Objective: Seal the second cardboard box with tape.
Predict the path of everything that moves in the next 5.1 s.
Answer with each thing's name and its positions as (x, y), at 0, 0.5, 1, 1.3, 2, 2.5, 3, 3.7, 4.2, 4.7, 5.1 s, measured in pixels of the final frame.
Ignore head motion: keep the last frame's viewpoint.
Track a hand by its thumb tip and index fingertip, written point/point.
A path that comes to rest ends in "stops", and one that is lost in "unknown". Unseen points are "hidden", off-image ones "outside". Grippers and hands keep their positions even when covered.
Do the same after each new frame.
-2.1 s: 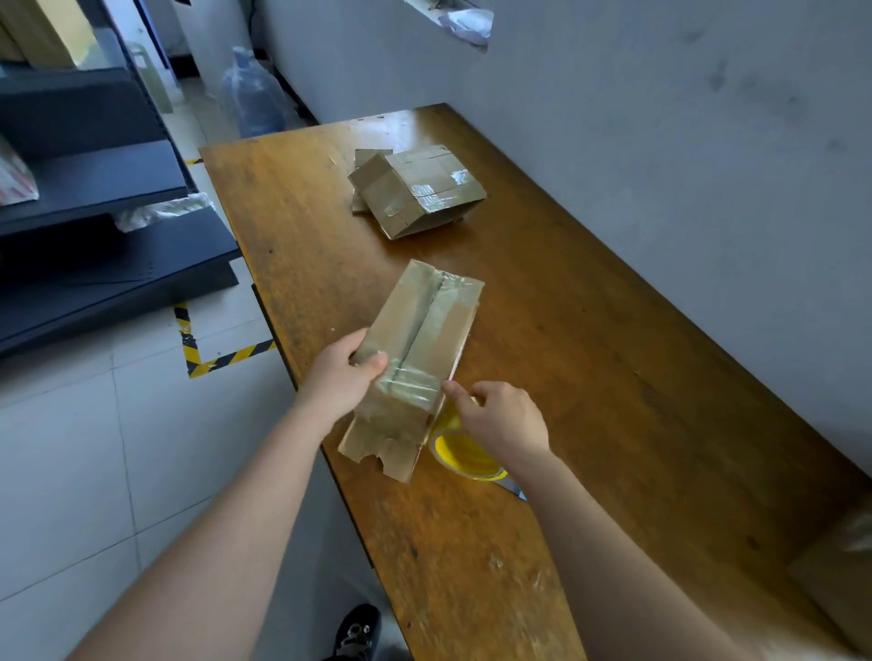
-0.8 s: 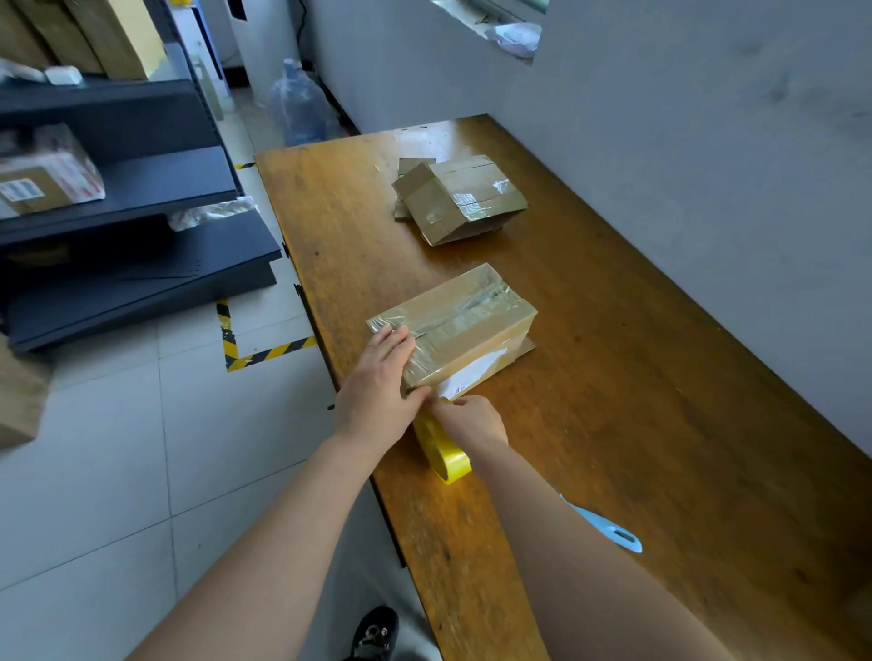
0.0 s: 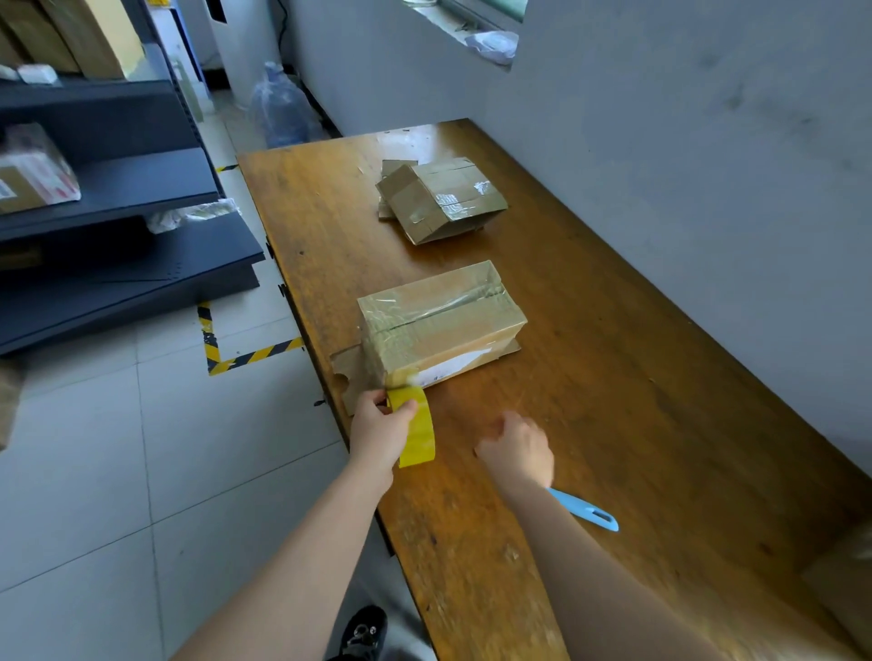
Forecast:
long taped cardboard box with white label: (440, 328) (440, 328) (441, 320) (438, 310) (435, 309) stops
yellow tape roll: (411, 425) (410, 420) (403, 422) (395, 406) (405, 414) (406, 419) (407, 422) (402, 427) (395, 426) (390, 417) (388, 434)
knife with light blue handle: (561, 500) (532, 458) (415, 343) (395, 325) (395, 317) (434, 340) (448, 363) (443, 380) (455, 421) stops
left hand: (409, 395)/(392, 389) (404, 387)/(389, 377) (402, 386)/(391, 378) (399, 374)/(385, 365) (395, 373)/(390, 375) (402, 374)/(394, 376) (401, 379)/(391, 380) (406, 383)/(401, 381) (400, 380)/(394, 380) (394, 369)/(386, 367) (400, 386)/(393, 385)
right hand: (486, 435)/(495, 417) (529, 450)/(522, 448) (397, 369)/(408, 333) (407, 336)/(405, 324) (390, 339)/(398, 311) (442, 351)/(444, 356) (470, 389)/(466, 393) (446, 382)/(442, 381) (425, 372)/(446, 344) (380, 358)/(393, 301) (377, 355)/(385, 289)

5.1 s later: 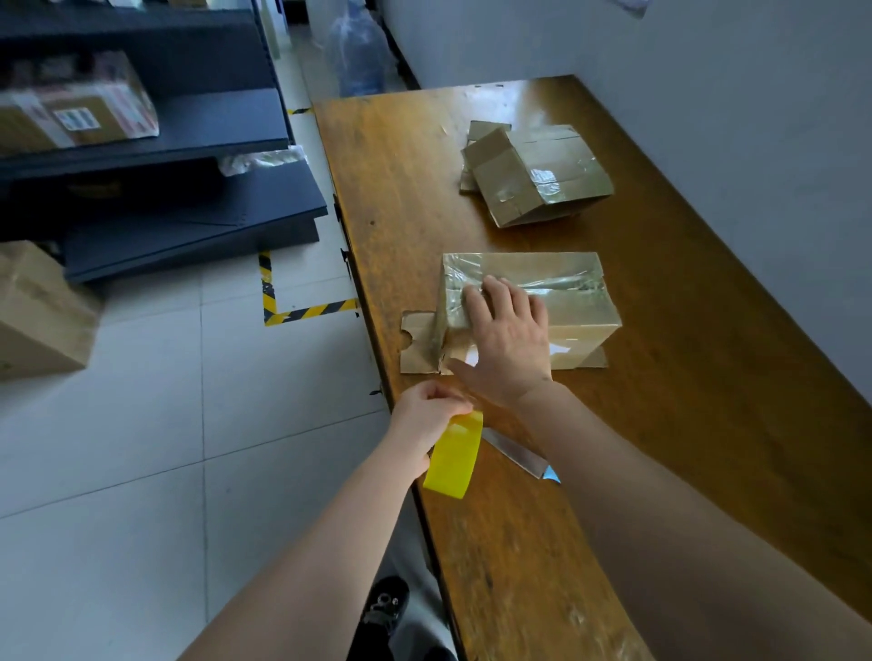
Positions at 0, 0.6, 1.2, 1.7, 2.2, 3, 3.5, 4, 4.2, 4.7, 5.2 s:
long taped cardboard box with white label: (525, 311) (531, 318) (518, 326) (530, 365) (542, 401) stops
yellow tape roll: (452, 454) (454, 438) (457, 404) (476, 402) (521, 437) (575, 448) (595, 425) (615, 417) (602, 426) (592, 430) (587, 430)
left hand: (472, 400)/(465, 399) (472, 382)/(463, 382) (461, 360)/(455, 354) (482, 354)/(480, 349) (527, 371)/(556, 386) (547, 379)/(557, 390) (511, 354)/(512, 378) (488, 420)/(495, 427) (489, 435)/(495, 442) (505, 453)/(511, 462) (501, 457)/(492, 454)
right hand: (448, 360)/(469, 286) (459, 359)/(474, 284) (549, 383)/(565, 278) (526, 392)/(596, 343) (567, 396)/(573, 349) (584, 399)/(600, 313) (561, 414)/(588, 417) (560, 373)/(604, 390) (545, 384)/(589, 393) (535, 388)/(570, 387) (530, 389)/(566, 394)

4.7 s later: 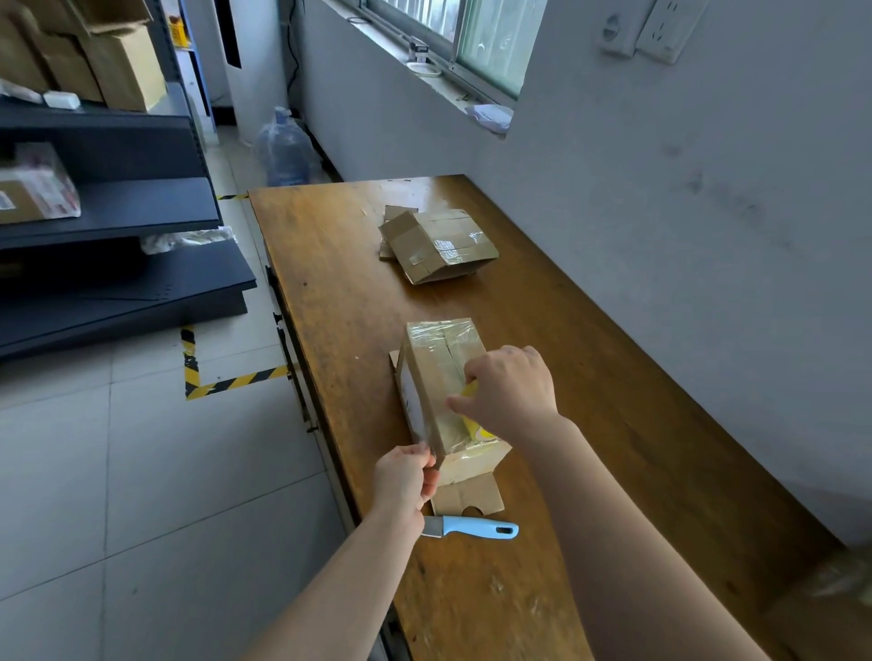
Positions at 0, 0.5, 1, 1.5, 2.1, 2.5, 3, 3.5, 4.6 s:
long taped cardboard box with white label: (448, 403) (448, 403) (449, 402) (470, 400) (483, 398) (487, 399) (489, 400) (491, 399) (470, 365)
yellow tape roll: (482, 410) (480, 412) (483, 412) (505, 401) (538, 411) (568, 422) (569, 431) (559, 443) (452, 430)
left hand: (426, 449)/(431, 455) (424, 456)/(417, 456) (421, 419)/(419, 413) (442, 398)/(437, 379) (449, 396)/(448, 373) (449, 398)/(445, 374) (451, 397)/(445, 373) (452, 396)/(447, 373) (422, 372)/(430, 350)
right hand: (439, 383)/(464, 382) (437, 386)/(463, 388) (439, 382)/(468, 383) (475, 358)/(501, 383) (516, 359)/(531, 366) (533, 380)/(555, 399) (536, 387)/(562, 412) (531, 402)/(544, 416) (448, 406)/(447, 402)

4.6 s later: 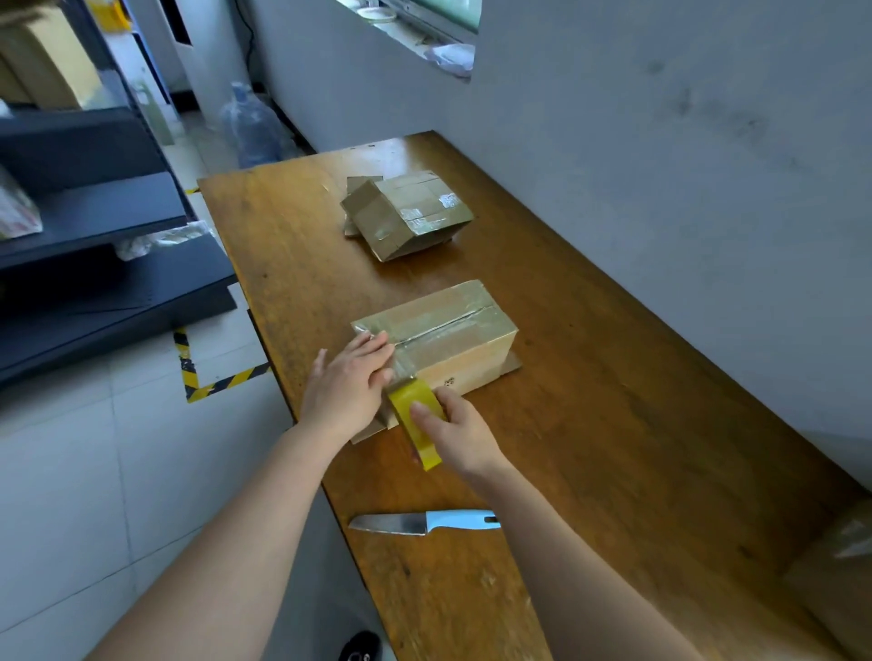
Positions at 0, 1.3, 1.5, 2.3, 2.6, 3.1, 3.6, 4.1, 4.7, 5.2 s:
yellow tape roll: (420, 424) (408, 436) (407, 440) (401, 431) (402, 436) (399, 433) (395, 426) (394, 434) (391, 440) (391, 443)
knife with light blue handle: (429, 521) (429, 521) (429, 521) (516, 464) (467, 416) (413, 365) (406, 355) (407, 355) (446, 374) (452, 386)
left hand: (384, 363)/(392, 336) (383, 418)/(379, 414) (402, 413)/(386, 405) (385, 410)/(378, 390) (401, 409)/(382, 393) (404, 409)/(385, 394) (398, 400)/(384, 389) (393, 399)/(384, 390) (392, 399)/(380, 395) (392, 402)/(379, 399)
right hand: (411, 399)/(413, 393) (407, 423)/(414, 412) (420, 458)/(420, 436) (500, 461)/(510, 466) (453, 407)/(467, 422) (396, 380)/(403, 329) (394, 365)/(408, 349) (397, 364)/(408, 349) (438, 374)/(450, 383) (447, 386)/(437, 391)

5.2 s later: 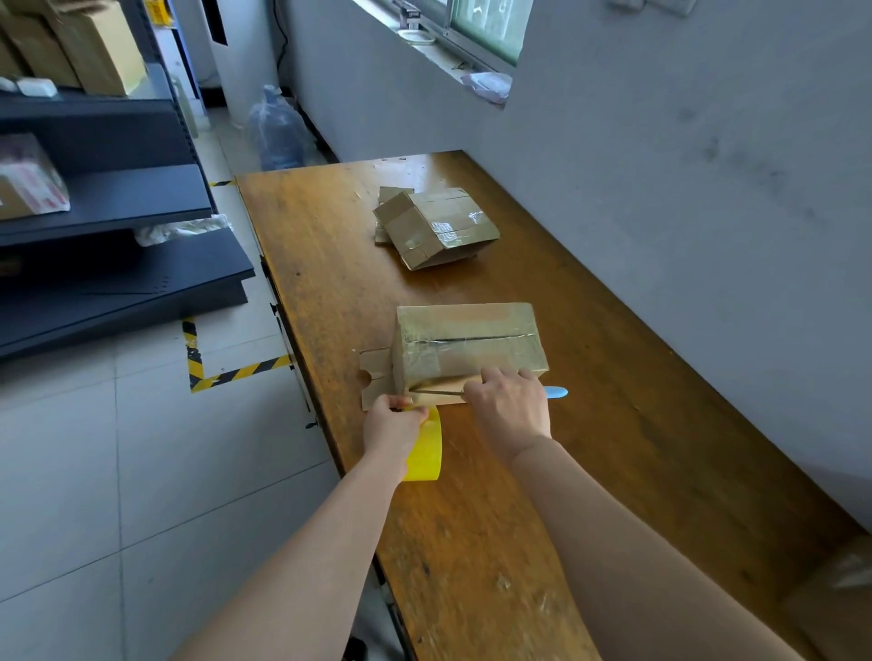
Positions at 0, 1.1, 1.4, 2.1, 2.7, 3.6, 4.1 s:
long taped cardboard box with white label: (466, 353) (466, 353) (467, 347) (468, 347) (470, 356) (483, 393) (500, 352)
yellow tape roll: (421, 443) (408, 431) (405, 430) (406, 428) (421, 442) (426, 480) (426, 480)
knife with light blue handle: (485, 393) (490, 467) stops
left hand: (423, 404)/(411, 400) (418, 396)/(412, 391) (417, 393)/(409, 387) (407, 391)/(394, 388) (414, 439)/(429, 403) (434, 395)/(414, 339) (430, 344)/(438, 327)
right hand: (479, 392)/(468, 397) (409, 377)/(430, 316) (409, 377)/(426, 332) (417, 371)/(424, 327) (429, 383)/(428, 336) (510, 375)/(554, 355) (562, 363)/(564, 363)

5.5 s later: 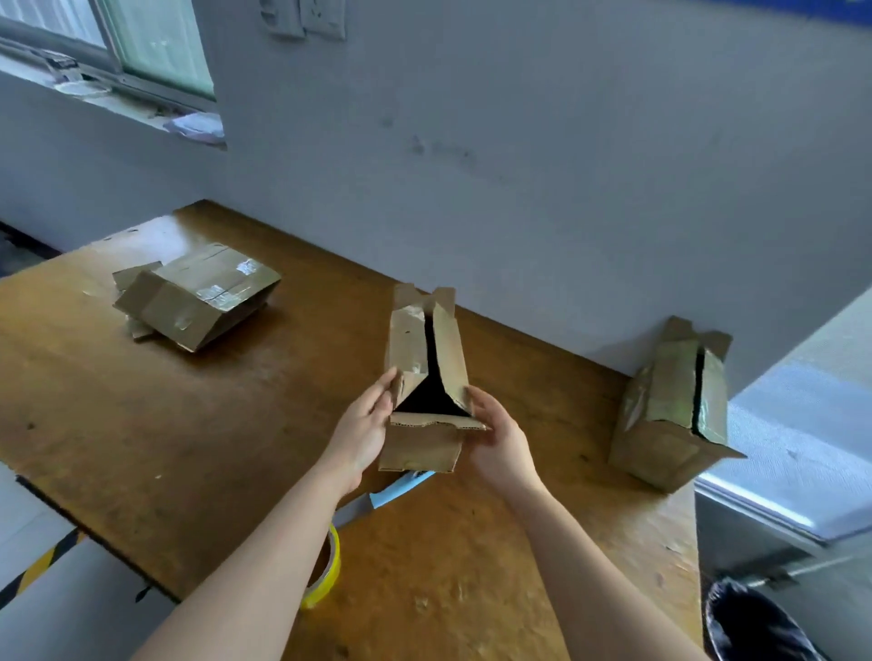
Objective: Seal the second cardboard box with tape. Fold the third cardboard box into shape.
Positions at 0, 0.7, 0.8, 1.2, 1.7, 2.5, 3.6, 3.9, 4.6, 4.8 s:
long taped cardboard box with white label: (428, 382) (577, 381) (580, 376) (599, 359) (612, 357) (582, 401) hidden hidden hidden hidden
partly flattened cardboard box: (199, 296) (199, 296) (199, 296) (199, 296) (199, 296) (199, 296) (199, 296) (199, 296) (203, 286) (196, 275)
left hand: (388, 389)/(398, 364) (547, 405)/(548, 375) (547, 403)/(554, 370) (565, 391)/(578, 356) (548, 390)/(558, 348) (180, 392)/(180, 343) (25, 301)/(27, 270) (89, 288)/(104, 268) (153, 286)/(152, 262) (148, 278)/(146, 258)
right hand: (468, 439)/(464, 392) (601, 424)/(595, 395) (603, 424)/(595, 400) (626, 409)/(617, 400) (621, 400)/(618, 379) (309, 379)/(314, 329) (136, 304)/(146, 273) (171, 300)/(189, 278) (187, 302)/(222, 281) (183, 291)/(216, 271)

